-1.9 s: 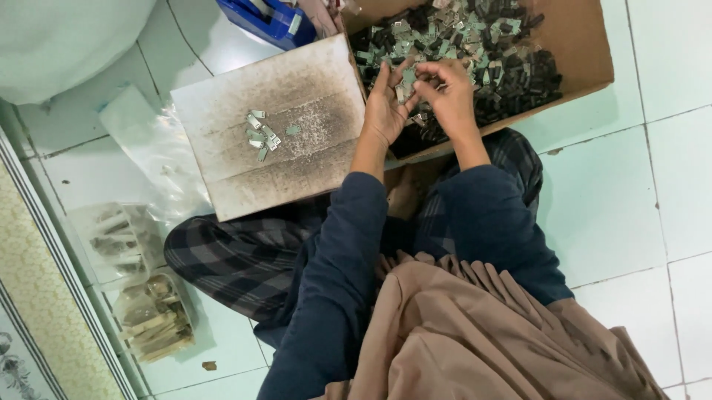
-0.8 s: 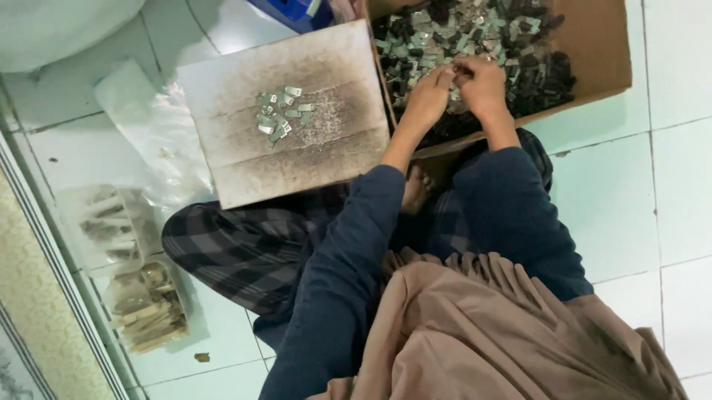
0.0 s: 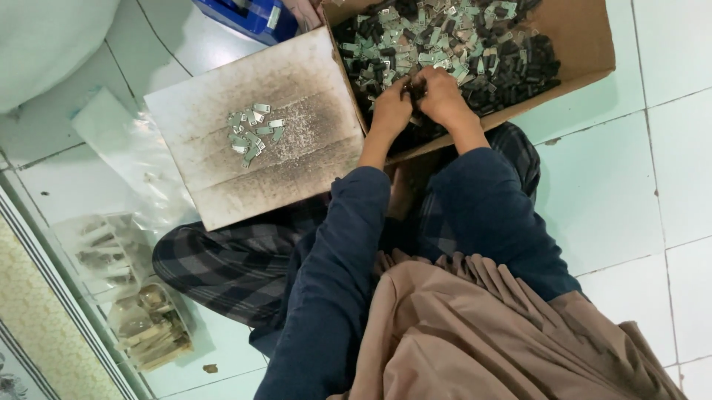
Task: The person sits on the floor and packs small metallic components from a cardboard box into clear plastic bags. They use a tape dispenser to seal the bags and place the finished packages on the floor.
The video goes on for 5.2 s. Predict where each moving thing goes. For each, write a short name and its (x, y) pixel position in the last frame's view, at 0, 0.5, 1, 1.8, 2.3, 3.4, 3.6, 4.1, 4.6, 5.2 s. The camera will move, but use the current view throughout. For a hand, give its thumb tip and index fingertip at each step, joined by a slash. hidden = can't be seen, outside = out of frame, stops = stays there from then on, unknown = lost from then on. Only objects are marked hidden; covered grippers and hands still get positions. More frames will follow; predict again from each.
clear plastic bag: hidden hidden hidden hidden hidden (152, 204) (146, 211) (41, 257) (83, 267) (91, 282)
handful of small metal pieces: (415, 91) (412, 91) (411, 81) (401, 76) (253, 129) (245, 147) stops
left hand: (406, 93)/(408, 76) (392, 75)/(400, 65) (401, 71)/(406, 61) (373, 65)/(394, 59) (228, 148)/(242, 127) (150, 233)/(138, 223) (139, 234)/(134, 224) (66, 273)/(44, 249) (98, 297)/(57, 249) (72, 307)/(24, 277)
right hand: (422, 100)/(417, 87) (412, 84)/(412, 75) (427, 75)/(415, 53) (411, 80)/(401, 50) (288, 130)/(256, 114) (177, 205)/(158, 194) (174, 213)/(156, 202) (83, 294)/(36, 252) (89, 247)/(77, 238) (128, 194)/(112, 143)

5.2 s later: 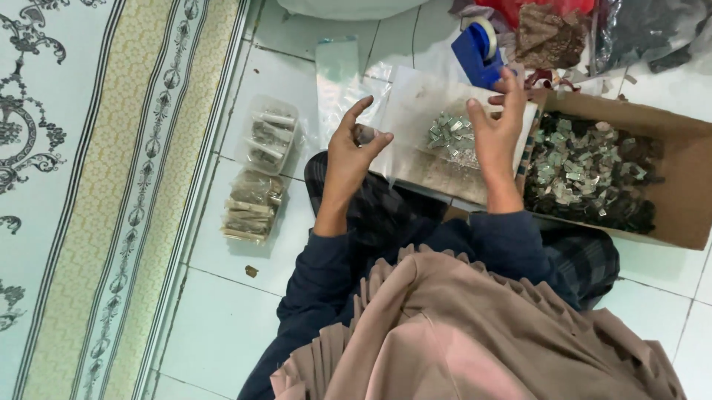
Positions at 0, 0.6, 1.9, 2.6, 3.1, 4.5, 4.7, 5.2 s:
clear plastic bag: (409, 131) (401, 144) (401, 148) (431, 134) (436, 145) (438, 135) (431, 132) (408, 132)
left hand: (389, 136)/(371, 101) (404, 124)/(398, 101) (385, 148)/(387, 116) (398, 129)/(427, 108) (426, 133)/(437, 117) (417, 137)/(427, 112) (415, 135)/(421, 110) (396, 139)/(404, 105)
right hand: (471, 101)/(502, 71) (397, 154)/(409, 152) (423, 142)/(431, 134) (465, 127)/(465, 122) (470, 143)/(473, 140) (472, 116)/(470, 117) (457, 114)/(453, 110) (447, 141)/(445, 135)

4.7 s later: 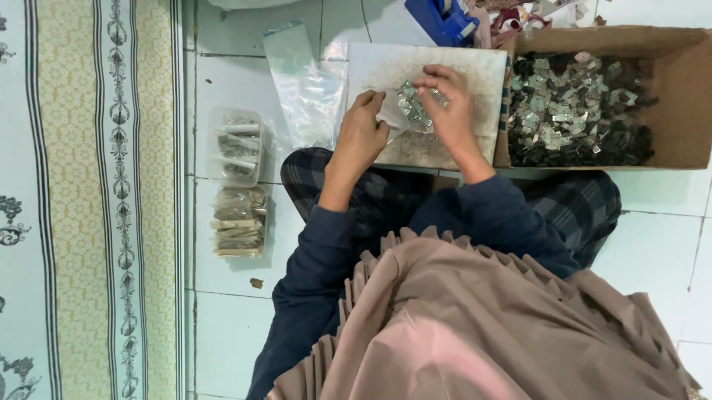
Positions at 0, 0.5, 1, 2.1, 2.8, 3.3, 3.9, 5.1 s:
clear plastic bag: (396, 113) (360, 130) (422, 117) (391, 119) (409, 113) (374, 124) (401, 122) (375, 127)
left hand: (379, 121)/(380, 91) (350, 142)/(350, 102) (412, 118)/(413, 93) (377, 125)/(375, 98) (395, 117)/(392, 90) (364, 143)/(359, 101) (394, 125)/(391, 99) (361, 145)/(361, 103)
right hand: (419, 89)/(413, 84) (420, 113)/(417, 107) (434, 101)/(430, 94) (421, 88)/(417, 83) (423, 93)/(421, 86) (420, 113)/(421, 106) (427, 113)/(432, 107) (401, 103)/(405, 103)

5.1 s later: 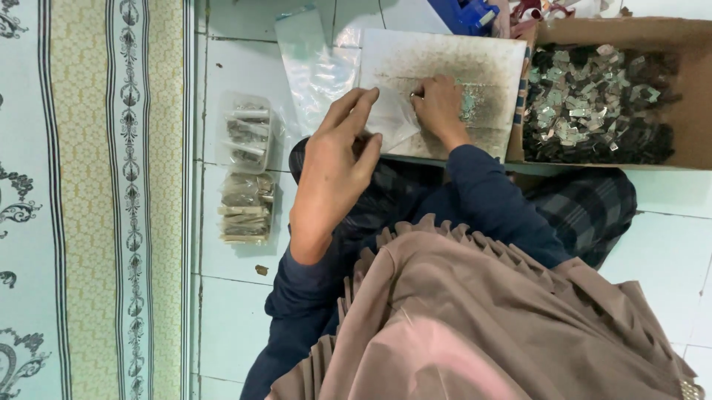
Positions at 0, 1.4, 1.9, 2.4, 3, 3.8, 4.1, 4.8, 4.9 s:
clear plastic bag: (389, 119) (429, 103) (394, 106) (425, 100) (421, 101) (416, 93) stops
left hand: (374, 137)/(376, 94) (415, 112)/(417, 83) (384, 120)/(379, 80) (409, 110)/(410, 76) (405, 120)/(406, 74) (401, 106)/(398, 66) (406, 112)/(407, 65) (399, 106)/(394, 68) (401, 109)/(398, 65)
right hand: (413, 96)/(417, 96) (457, 86)/(458, 82) (431, 107)/(431, 99) (453, 84)/(451, 83) (451, 87)/(462, 76) (448, 88)/(453, 79) (440, 100)/(442, 97) (445, 85)/(445, 80) (443, 96)/(443, 93)

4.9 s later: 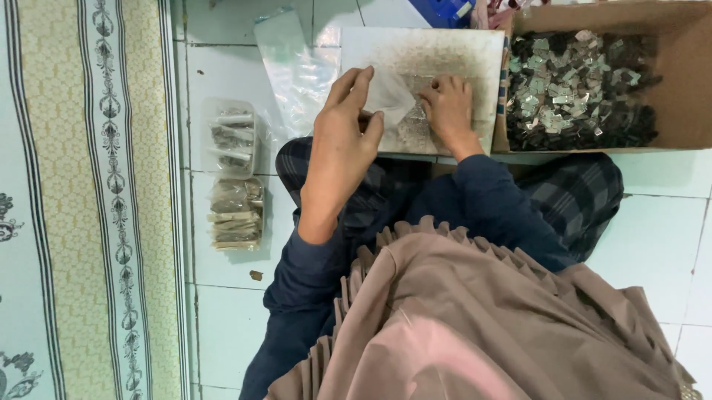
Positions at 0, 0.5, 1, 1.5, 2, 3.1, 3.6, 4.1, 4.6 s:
clear plastic bag: (389, 96) (407, 91) (413, 83) (427, 81) (431, 79) (420, 78) (427, 83) (436, 80) (429, 82)
left hand: (375, 113)/(369, 70) (393, 103)/(390, 66) (399, 97)/(396, 58) (410, 100)/(411, 53) (413, 96)/(414, 55) (405, 96)/(402, 55) (413, 96)/(411, 58) (420, 96)/(420, 54) (412, 101)/(411, 60)
right hand: (424, 95)/(423, 92) (440, 73)/(442, 72) (450, 62)/(452, 57) (458, 100)/(456, 95) (453, 63)/(450, 53) (456, 70)/(454, 63) (461, 98)/(454, 95) (462, 97)/(459, 90) (460, 62)/(461, 50)

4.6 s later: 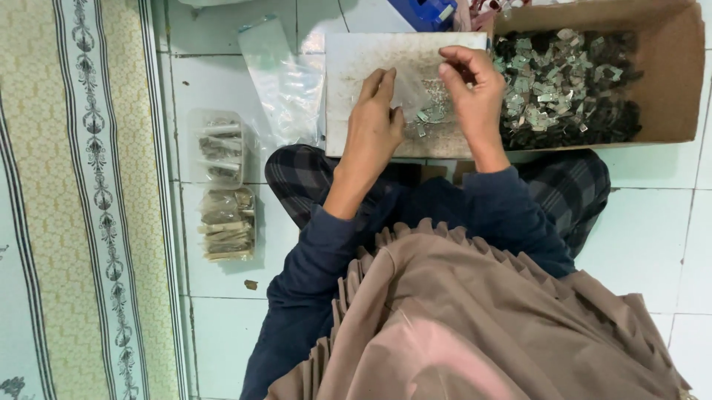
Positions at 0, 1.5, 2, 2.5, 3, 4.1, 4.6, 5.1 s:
clear plastic bag: (411, 89) (401, 88) (404, 95) (409, 86) (390, 86) (401, 72) stops
left hand: (395, 108)/(391, 67) (390, 108)/(382, 65) (391, 109)/(386, 69) (395, 107)/(390, 65) (381, 99)/(374, 60) (387, 94)/(378, 48) (387, 99)/(380, 54) (390, 99)/(382, 54)
right hand: (440, 68)/(440, 57) (432, 72)/(432, 69) (432, 105)/(434, 101) (430, 71)/(427, 56) (422, 107)/(418, 101) (441, 98)/(443, 83) (447, 96)/(448, 93) (438, 56)/(438, 48)

